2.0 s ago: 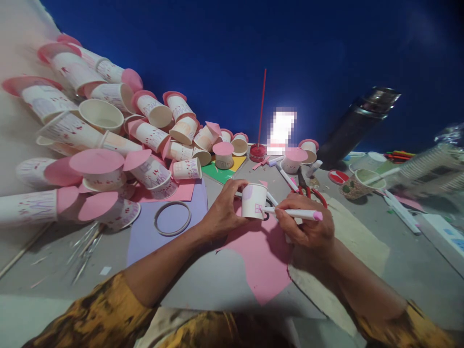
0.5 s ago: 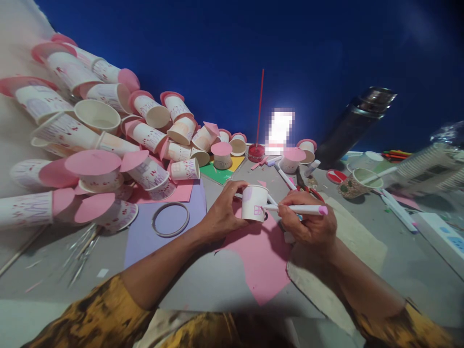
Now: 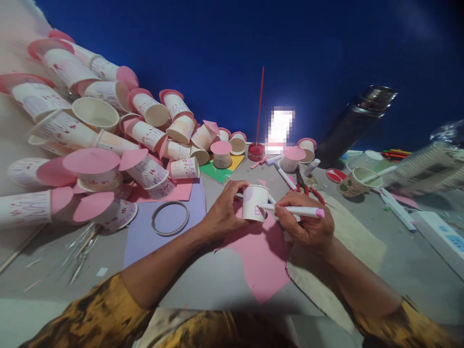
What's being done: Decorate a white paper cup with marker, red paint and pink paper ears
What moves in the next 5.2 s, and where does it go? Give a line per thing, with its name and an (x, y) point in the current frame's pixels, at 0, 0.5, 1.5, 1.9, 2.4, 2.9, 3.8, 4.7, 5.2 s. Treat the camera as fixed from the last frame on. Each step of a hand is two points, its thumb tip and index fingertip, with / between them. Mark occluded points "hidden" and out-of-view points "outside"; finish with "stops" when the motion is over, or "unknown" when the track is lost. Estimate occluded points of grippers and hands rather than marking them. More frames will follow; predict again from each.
white marker with pink end: (294, 210) (299, 207) (298, 211) (293, 215) (296, 211) (303, 196) (293, 185) (294, 202) (294, 205)
left hand: (260, 220)/(251, 188) (257, 220)/(250, 186) (260, 217)/(249, 185) (260, 215)/(249, 185) (263, 217)/(247, 184) (254, 214)/(250, 181) (262, 219)/(254, 182) (249, 211)/(249, 179) (255, 210)/(250, 179)
right hand: (278, 206)/(275, 212) (284, 202)/(280, 211) (281, 208)/(278, 215) (275, 212)/(272, 219) (279, 208)/(276, 215) (288, 195)/(283, 186) (281, 183)/(282, 179) (280, 203)/(275, 206) (279, 204)/(275, 207)

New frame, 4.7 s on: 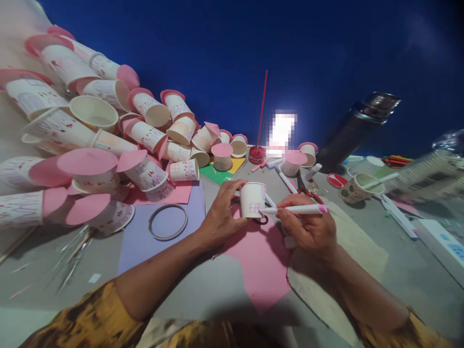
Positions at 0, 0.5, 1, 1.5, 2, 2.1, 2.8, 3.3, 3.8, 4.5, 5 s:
white marker with pink end: (297, 209) (298, 212) (297, 210) (290, 213) (288, 215) (287, 217) (292, 213) (294, 212) (296, 214) (292, 218) (300, 211)
left hand: (250, 216)/(251, 183) (255, 215)/(251, 183) (250, 217)/(252, 186) (254, 220)/(255, 189) (255, 222)/(256, 190) (255, 222)/(256, 190) (254, 222)/(257, 192) (255, 223)/(256, 193) (256, 222)/(253, 191) stops
right hand: (282, 209)/(277, 212) (282, 210)/(278, 213) (281, 209)/(277, 212) (275, 213)/(270, 214) (273, 216)/(268, 218) (273, 216)/(268, 219) (277, 212)/(272, 215) (278, 211)/(273, 215) (280, 213)/(276, 218) (276, 216)/(273, 223) (283, 210)/(279, 215)

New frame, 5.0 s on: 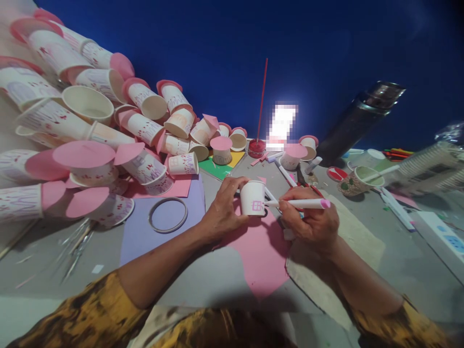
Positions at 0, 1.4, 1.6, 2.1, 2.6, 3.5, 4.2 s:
white paper cup with window drawings: (252, 198) (255, 195) (256, 196) (258, 195) (249, 191) (252, 194) (232, 174)
white marker with pink end: hidden (323, 187) (319, 185) (316, 188) (331, 186) (380, 182) (347, 208)
left hand: (257, 216)/(252, 184) (255, 215)/(251, 181) (253, 216)/(251, 182) (257, 217)/(252, 187) (237, 197)/(257, 184) (246, 190)/(251, 175) (217, 166)/(235, 167)
right hand: (282, 202)/(278, 207) (289, 183)/(286, 175) (286, 182)/(280, 173) (280, 186)/(276, 178) (279, 188)/(273, 180) (274, 187)/(274, 178) (340, 212)/(326, 197)

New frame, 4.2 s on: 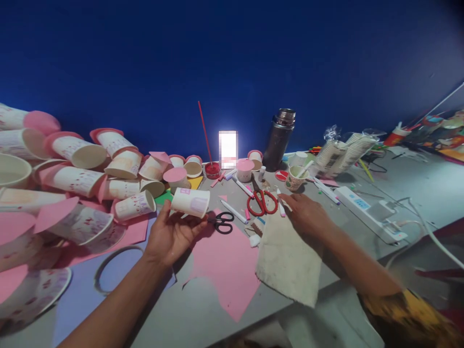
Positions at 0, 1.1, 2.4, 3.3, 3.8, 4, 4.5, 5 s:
white paper cup with window drawings: (191, 202) (193, 204) (196, 207) (207, 215) (213, 210) (214, 211) (199, 207) (205, 212)
white marker with pink end: (281, 205) (270, 203) stops
white marker with lavender end: (233, 211) (233, 211) (231, 205) (236, 194) (239, 209) (238, 209) (226, 194) (242, 204)
white marker with purple end: (244, 189) (236, 187) (231, 191) stops
left hand: (172, 199)/(192, 195) (177, 200)/(192, 195) (178, 199)/(198, 196) (193, 205)/(211, 204) (195, 209)/(202, 201) (215, 228)/(202, 199) (211, 214)/(194, 196) (210, 227)/(201, 200)
right hand: (290, 208)/(279, 198) (246, 193)/(244, 188) (242, 210)/(233, 198) (232, 216)/(232, 210) (233, 211)/(234, 211) (232, 211)/(234, 212) (232, 203)/(226, 191) (234, 207)/(229, 208)

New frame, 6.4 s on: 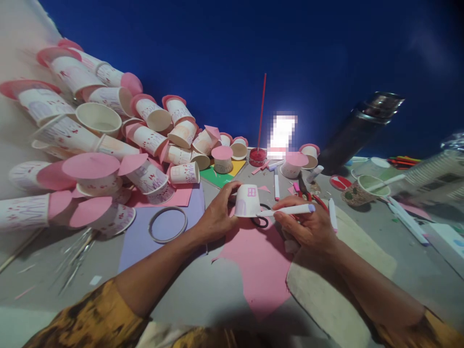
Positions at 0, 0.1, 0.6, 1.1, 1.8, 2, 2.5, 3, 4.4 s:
white paper cup with window drawings: (247, 200) (247, 200) (242, 203) (243, 207) (244, 208) (244, 209) (246, 207) (248, 212) (248, 203)
white marker with lavender end: (289, 210) (289, 210) (284, 207) (286, 207) (285, 215) (284, 215) (289, 209) (294, 202) (289, 208)
left hand: (247, 216)/(246, 188) (247, 216)/(246, 188) (255, 222)/(243, 190) (249, 223)/(250, 188) (256, 232)/(251, 185) (257, 233)/(252, 185) (257, 231)/(250, 185) (256, 229)/(257, 197) (249, 221)/(250, 190)
right hand: (274, 211)/(271, 211) (275, 210)/(272, 210) (273, 208)/(271, 210) (271, 210)/(267, 210) (270, 216)/(266, 215) (270, 217)/(266, 219) (275, 210)/(273, 210) (279, 204)/(279, 205) (275, 211)/(273, 215)

